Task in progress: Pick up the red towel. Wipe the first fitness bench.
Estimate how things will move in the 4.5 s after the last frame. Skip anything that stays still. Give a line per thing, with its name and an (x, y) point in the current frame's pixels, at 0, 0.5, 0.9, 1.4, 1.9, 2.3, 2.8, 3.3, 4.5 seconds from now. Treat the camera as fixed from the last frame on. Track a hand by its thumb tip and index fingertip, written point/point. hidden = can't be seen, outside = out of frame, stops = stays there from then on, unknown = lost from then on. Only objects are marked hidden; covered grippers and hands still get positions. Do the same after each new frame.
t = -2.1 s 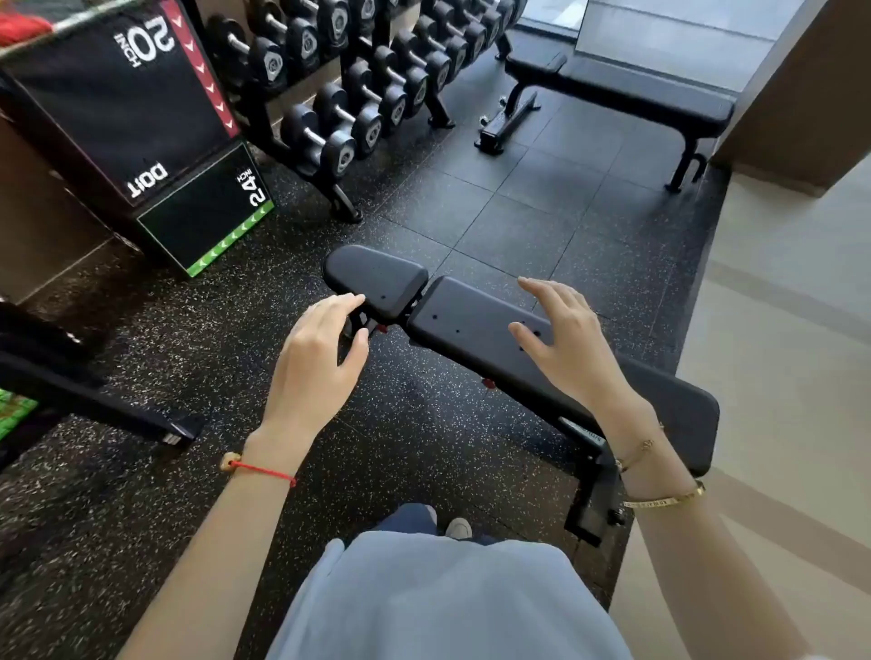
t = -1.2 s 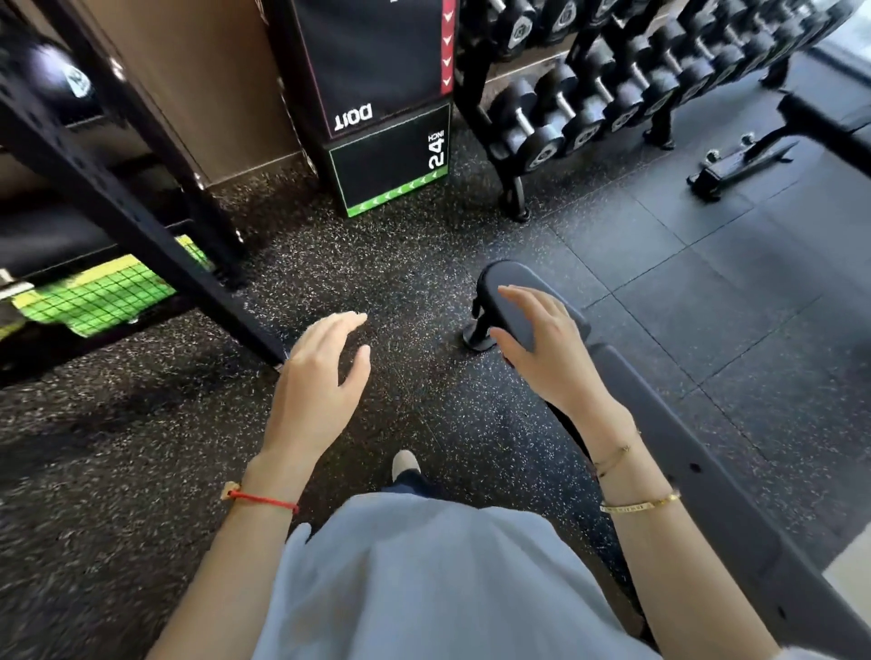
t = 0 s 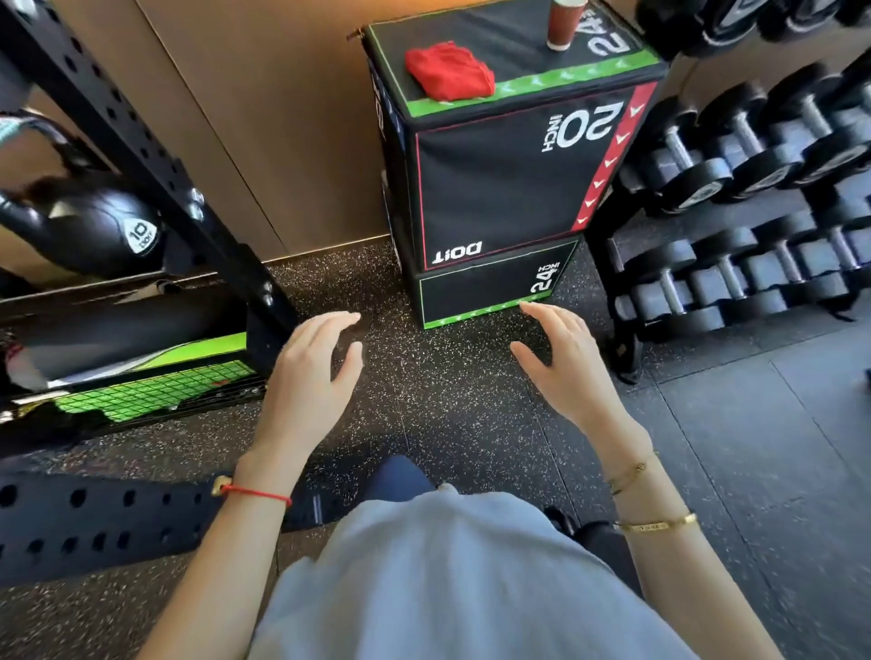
red towel: (449, 72) (449, 72) (449, 72) (449, 72) (446, 79) (446, 76) (471, 56) (502, 86) (553, 556)
left hand: (353, 346)/(353, 317) (360, 178)/(362, 163) (372, 86)/(375, 74) (400, 67)/(400, 58) (410, 77)/(408, 70) (410, 74)/(408, 67) (421, 68)/(420, 58) (433, 82)/(445, 74) (542, 435)/(567, 445)
right hand: (516, 344)/(524, 306) (475, 187)/(480, 162) (458, 88)/(465, 69) (460, 63)/(473, 42) (453, 69)/(463, 47) (455, 61)/(455, 51) (477, 46)/(482, 37) (511, 78)/(521, 71) (562, 566)/(586, 586)

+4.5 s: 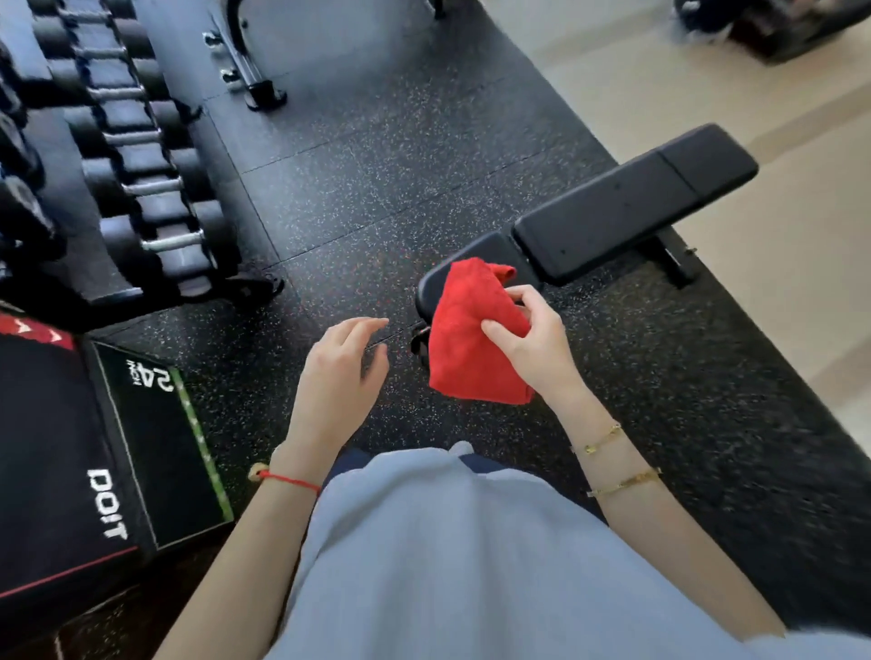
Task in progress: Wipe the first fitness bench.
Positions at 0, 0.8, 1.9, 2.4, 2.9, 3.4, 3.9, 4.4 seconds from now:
red towel: (476, 332) (532, 240) (496, 276) (503, 275) (494, 270) (478, 278) (483, 283) (476, 291)
left hand: (377, 349)/(382, 325) (465, 234)/(464, 224) (448, 292)/(447, 283) (455, 296)/(454, 288) (456, 296)/(455, 288) (442, 303)/(440, 295) stops
right hand: (485, 324)/(494, 305) (539, 231)/(544, 220) (499, 273)/(497, 248) (491, 296)/(485, 272) (486, 286)/(475, 269) (472, 294)/(459, 278) (476, 299)/(463, 283) (471, 308)/(455, 293)

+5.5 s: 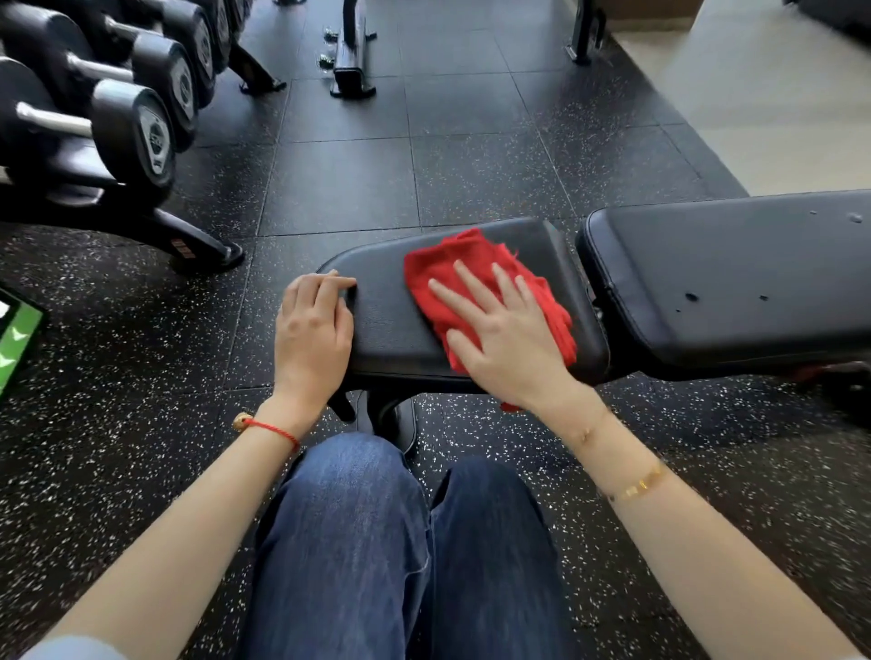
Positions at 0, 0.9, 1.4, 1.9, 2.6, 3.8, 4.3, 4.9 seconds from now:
red towel: (486, 299) (508, 252) (494, 275) (465, 312) (525, 302) (708, 285) (713, 279) (725, 282)
left hand: (338, 302)/(345, 287) (336, 306)/(337, 280) (336, 305)/(339, 283) (335, 305)/(338, 284) (356, 300)/(349, 284) (594, 303)/(589, 278) (582, 303)/(574, 273) (594, 310)/(569, 284)
right hand: (452, 332)/(437, 282) (477, 265)/(470, 222) (469, 297)/(454, 252) (443, 350)/(422, 298) (497, 328)/(483, 285) (679, 299)/(683, 253) (686, 300)/(672, 256) (700, 304)/(679, 260)

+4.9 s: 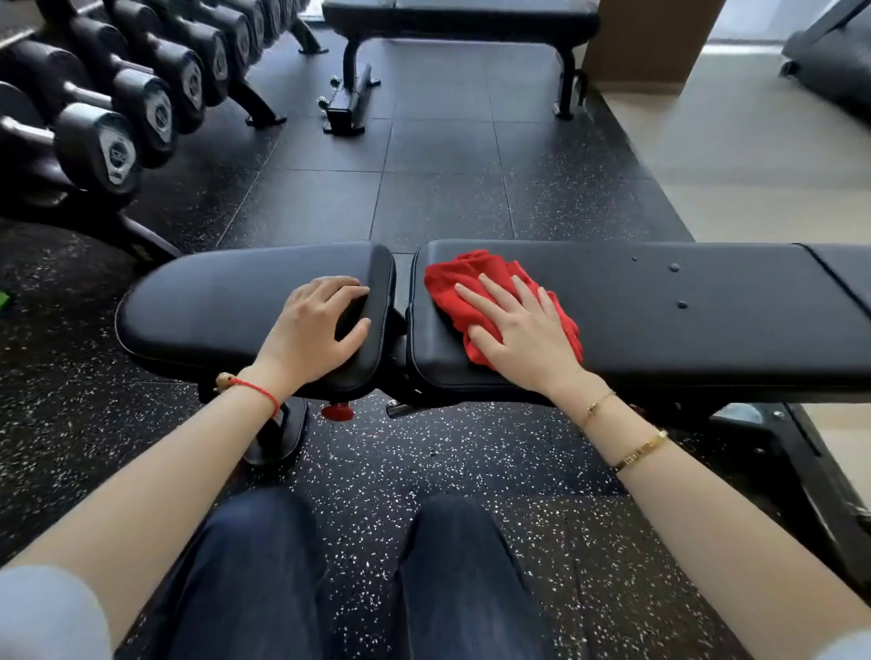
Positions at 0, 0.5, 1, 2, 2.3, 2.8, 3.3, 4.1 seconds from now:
red towel: (499, 308) (486, 313) (488, 275) (517, 263) (524, 298) (536, 317) (506, 322) (576, 326)
left hand: (364, 320)/(360, 297) (375, 322)/(360, 301) (427, 322)/(415, 300) (420, 323)/(416, 304) (419, 325)/(418, 302) (425, 326)/(424, 298) (426, 326)/(422, 300) (455, 315)/(456, 296)
right hand: (473, 326)/(460, 284) (454, 332)/(443, 290) (453, 290)/(447, 252) (480, 269)/(476, 235) (499, 318)/(486, 275) (511, 341)/(494, 298) (474, 346)/(461, 303) (545, 343)/(535, 301)

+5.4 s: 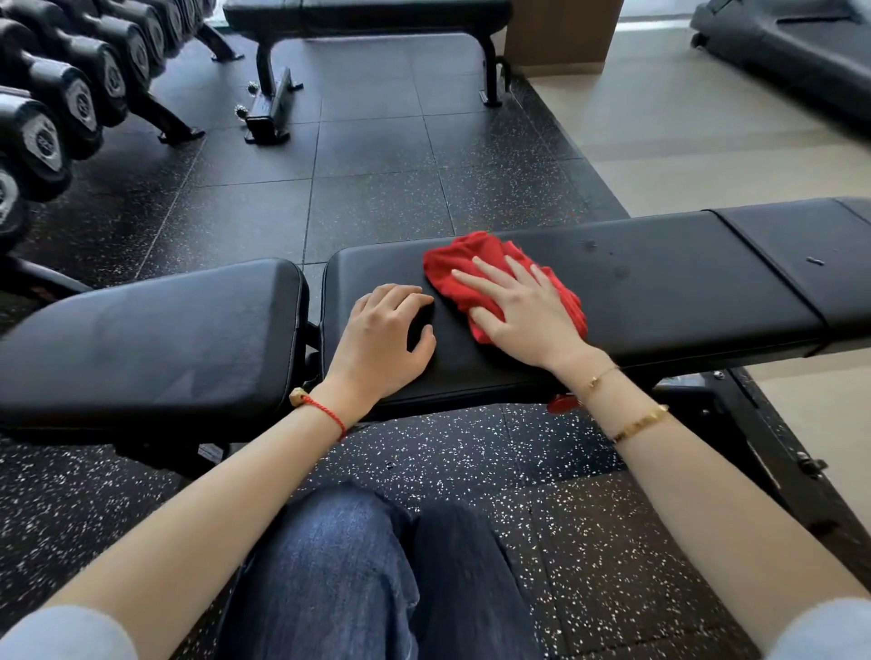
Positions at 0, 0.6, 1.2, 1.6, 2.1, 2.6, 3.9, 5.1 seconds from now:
red towel: (501, 288) (526, 290) (545, 286) (549, 298) (529, 287) (535, 268) (569, 267) (610, 247)
left hand: (423, 330)/(424, 305) (423, 328)/(424, 307) (425, 327)/(426, 306) (424, 327)/(424, 306) (421, 329)/(421, 306) (463, 325)/(455, 305) (465, 329)/(461, 303) (506, 307)/(494, 286)
right hand: (474, 310)/(457, 271) (490, 311)/(483, 270) (504, 301)/(498, 260) (518, 309)/(512, 267) (498, 306)/(492, 263) (503, 284)/(494, 246) (537, 287)/(518, 255) (575, 253)/(564, 224)

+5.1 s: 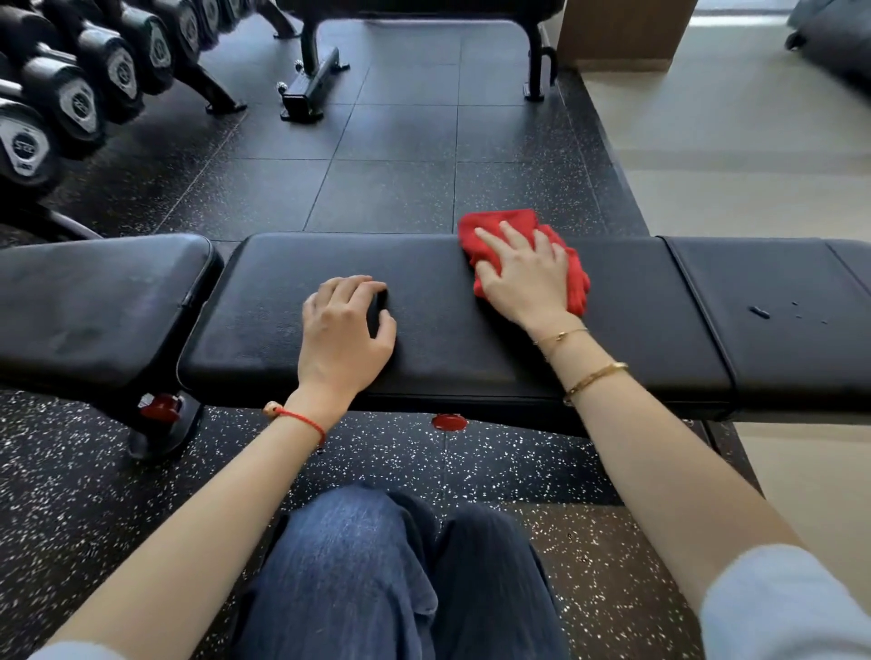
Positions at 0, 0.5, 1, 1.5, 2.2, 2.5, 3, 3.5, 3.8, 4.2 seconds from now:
red towel: (523, 264) (586, 272) (547, 303) (493, 325) (559, 332) (655, 301) (634, 307) (550, 316) (638, 285) (555, 318)
left hand: (381, 313)/(377, 290) (381, 315)/(377, 291) (382, 336)/(377, 308) (380, 339)/(374, 310) (382, 339)/(377, 311) (439, 330)/(437, 308) (452, 335)/(451, 311) stops
right hand: (480, 266)/(479, 234) (547, 269)/(548, 237) (516, 322)/(504, 277) (462, 354)/(444, 307) (526, 357)/(513, 309) (610, 302)/(613, 264) (595, 320)/(591, 274) (518, 343)/(499, 294) (598, 287)/(594, 247) (523, 343)/(505, 295)

